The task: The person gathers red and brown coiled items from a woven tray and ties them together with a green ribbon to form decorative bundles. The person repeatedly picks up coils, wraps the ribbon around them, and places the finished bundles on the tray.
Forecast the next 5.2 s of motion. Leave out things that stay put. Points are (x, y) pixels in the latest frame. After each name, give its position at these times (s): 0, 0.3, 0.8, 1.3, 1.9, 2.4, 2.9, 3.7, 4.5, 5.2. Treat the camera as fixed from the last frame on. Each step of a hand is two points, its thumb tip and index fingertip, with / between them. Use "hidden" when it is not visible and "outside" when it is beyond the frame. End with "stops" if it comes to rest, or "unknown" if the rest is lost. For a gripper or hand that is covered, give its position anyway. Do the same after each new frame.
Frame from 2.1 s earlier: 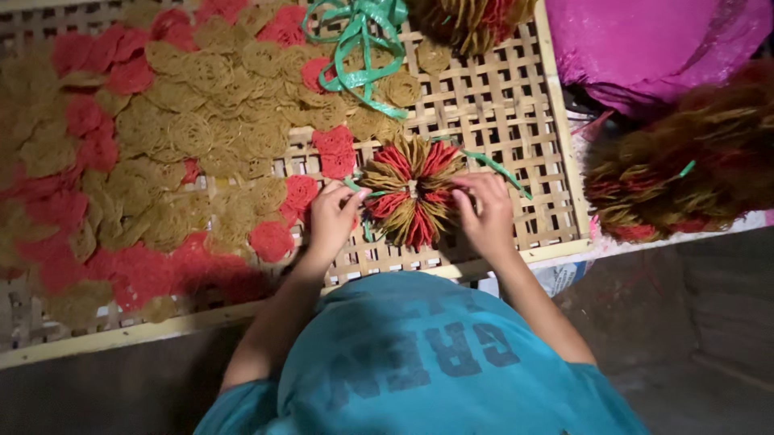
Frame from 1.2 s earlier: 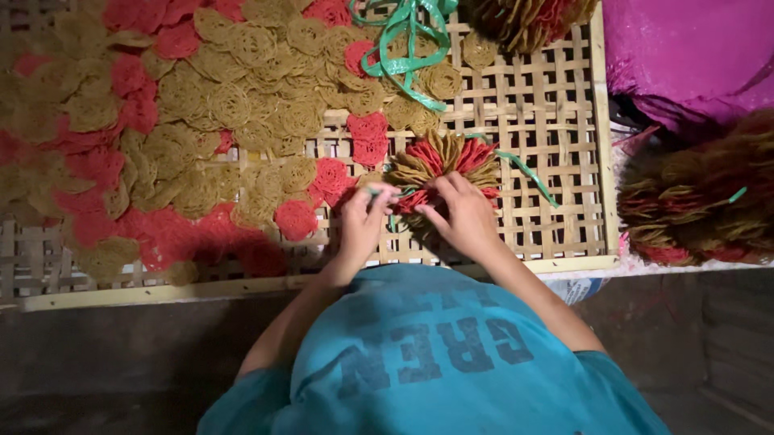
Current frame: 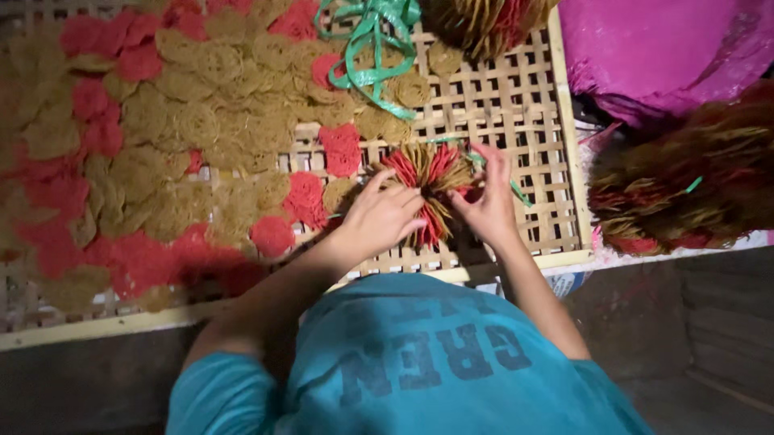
red and brown ring bundle of coils: (424, 191) (431, 198) (565, 110) outside outside hidden hidden outside outside outside
single green ribbon strand: (518, 190) (518, 190) (518, 66) (509, 49) (534, 54) outside (599, 127) (465, 229) stops
left hand: (421, 225)/(417, 205) (388, 202)/(397, 196) (304, 211)/(314, 200) (439, 67)/(451, 63) outside outside outside outside outside (360, 167)/(365, 152)
right hand: (452, 195)/(474, 148) (420, 243)/(446, 173) (667, 51)/(570, 48) outside (601, 34)/(615, 33) outside (581, 241)/(575, 249) outside outside (517, 177)/(539, 149)

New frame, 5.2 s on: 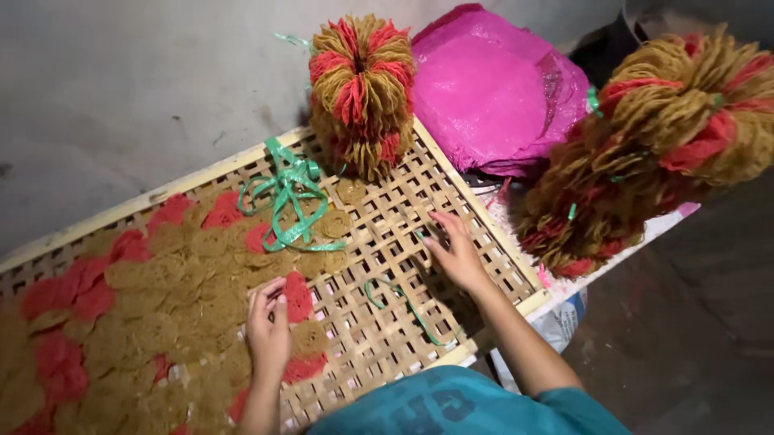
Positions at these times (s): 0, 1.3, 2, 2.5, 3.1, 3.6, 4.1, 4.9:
single green ribbon strand: (409, 304) (315, 334) (346, 306) (377, 303) (485, 226) (410, 268) (401, 277) (403, 274)
brown coil: hidden hidden hidden hidden (241, 346) (307, 323) (307, 336) (307, 338)
left hand: (287, 292)/(287, 278) (277, 326)/(298, 311) (274, 329)/(289, 325) (337, 369)/(345, 360) (250, 352)/(255, 345) (300, 325)/(300, 311) (303, 345)/(306, 323) (306, 342)/(304, 320)
right hand: (422, 240)/(430, 211) (364, 340)/(355, 344) (377, 261)/(367, 257) (416, 208)/(410, 220) (479, 175)/(473, 188) (336, 315)/(338, 317) (316, 333)/(315, 329) (325, 338)/(317, 330)

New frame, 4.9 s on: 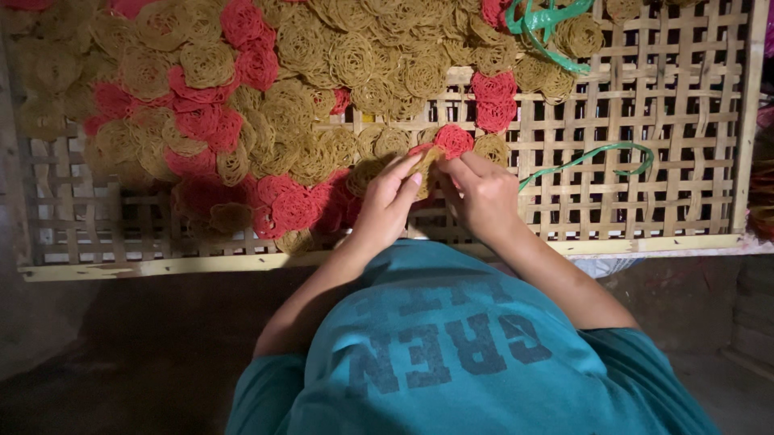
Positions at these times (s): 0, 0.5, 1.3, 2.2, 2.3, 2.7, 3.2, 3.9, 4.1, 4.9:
single green ribbon strand: (578, 161) (577, 160) (576, 163) (625, 171) (627, 170) (603, 158) (599, 148) (582, 159) (574, 144) (533, 138)
pile of loose red and brown coils: (278, 97) (278, 97) (278, 97) (278, 97) (296, 80) (304, 87) (332, 74) (359, 64) (348, 46) (333, 53)
brown coil: (423, 170) (424, 169) (422, 198) (521, 154) (524, 155) (510, 154) (491, 151) (427, 178) (423, 182) hidden
left hand: (418, 174)/(424, 149) (418, 173)/(423, 148) (421, 195)/(426, 184) (63, 58)/(37, 50) (87, 57)/(65, 60) (201, 78)/(189, 49) (428, 75)/(407, 14) (362, 170)/(324, 118) (394, 184)/(373, 134) (400, 168)/(403, 174)
right hand: (443, 182)/(443, 169) (443, 180)/(442, 167) (435, 196)/(444, 178) (518, 163)/(524, 165) (524, 163)/(530, 166) (486, 151)/(490, 154) (494, 139)/(500, 143) (416, 160)/(426, 156) (437, 164)/(440, 171) (417, 181)/(414, 172)

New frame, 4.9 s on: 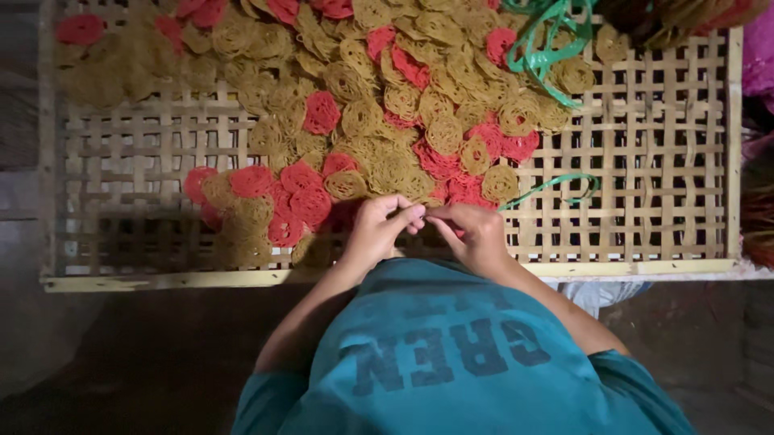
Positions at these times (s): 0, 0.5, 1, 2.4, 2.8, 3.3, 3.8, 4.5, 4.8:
single green ribbon strand: (550, 184) (561, 185) (555, 193) (520, 204) (541, 181) (573, 164) (579, 162) (561, 168) (562, 169)
brown coil: hidden (385, 138) (417, 180) hidden hidden hidden hidden hidden hidden
brown coil: (519, 116) (519, 116) (519, 116) (519, 116) (516, 116) (512, 143) (556, 161) hidden hidden
left hand: (420, 206)/(422, 212) (374, 157)/(377, 154) (407, 196)/(399, 177) (484, 207)/(483, 205) (502, 136)/(504, 117) (481, 141)/(492, 130) (506, 172)/(523, 160) (523, 193)/(533, 188) (507, 188)/(514, 184)
right hand: (436, 219)/(434, 211) (453, 197)/(453, 194) (436, 201)/(435, 190) (545, 222)/(539, 197) (522, 186)/(516, 185) (522, 170)/(526, 160) (526, 177)/(541, 156) (531, 196)/(526, 189) (509, 193)/(508, 187)

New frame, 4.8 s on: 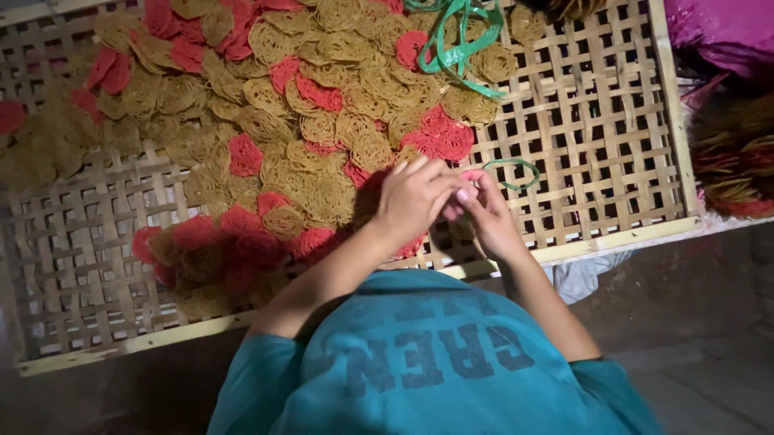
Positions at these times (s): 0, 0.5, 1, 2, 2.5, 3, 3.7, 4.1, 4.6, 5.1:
single green ribbon strand: (505, 163) (505, 162) (509, 153) (500, 163) (496, 157) (499, 154) (496, 150) (499, 151) (488, 157) (489, 162)
brown coil: (413, 166) (418, 164) (438, 172) (476, 213) hidden hidden hidden hidden hidden hidden
brown coil: hidden hidden hidden hidden hidden (282, 123) (431, 171) (431, 184) (462, 206) (461, 211)
left hand: (454, 193)/(459, 187) (415, 174)/(407, 151) (423, 175)/(418, 161) (463, 199)/(469, 192) (421, 198)/(421, 194) (285, 114)/(271, 106) (416, 170)/(425, 152) (422, 190)/(436, 167) (445, 189)/(455, 180) (314, 120)/(315, 111)
right hand: (462, 194)/(461, 187) (455, 185)/(457, 182) (445, 185)/(450, 179) (475, 208)/(477, 185) (436, 197)/(434, 201) (450, 190)/(451, 191) (438, 189)/(440, 182) (439, 189)/(447, 181) (493, 209)/(483, 191) (476, 184)/(469, 191)

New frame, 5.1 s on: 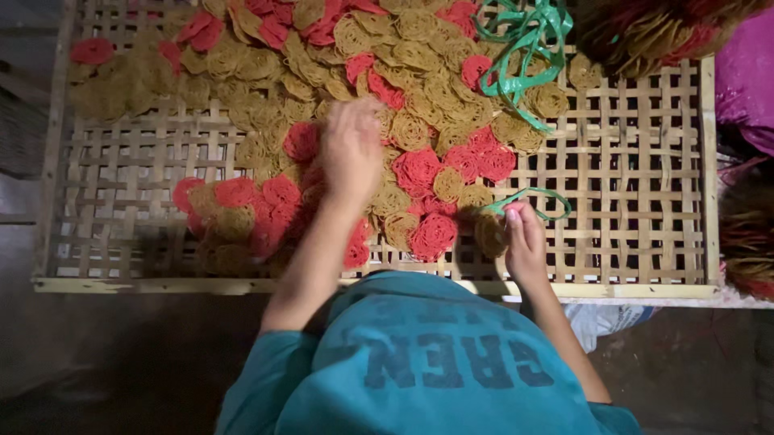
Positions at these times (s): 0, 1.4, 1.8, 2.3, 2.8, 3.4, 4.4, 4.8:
single green ribbon strand: (527, 192) (543, 187) (531, 188) (528, 185) (505, 183) (488, 181) (479, 181) (482, 185)
brown coil: hidden (469, 212) (475, 228) (492, 229) (466, 224) (436, 224) hidden hidden
brown coil: hidden hidden hidden hidden hidden (386, 169) (411, 190) (427, 201)
left hand: (373, 115)/(375, 107) (454, 215)/(475, 191) (472, 222)/(478, 216) (480, 210)/(489, 205) (461, 191)/(466, 181) (364, 168)/(369, 159) (401, 202)/(407, 193) (422, 211)/(422, 203)
right hand: (510, 210)/(501, 216) (475, 212)/(488, 203) (487, 227)/(488, 211) (515, 237)/(508, 224) (476, 202)/(472, 203) (433, 196)/(435, 192) (415, 201)/(420, 197) (438, 213)/(446, 188)

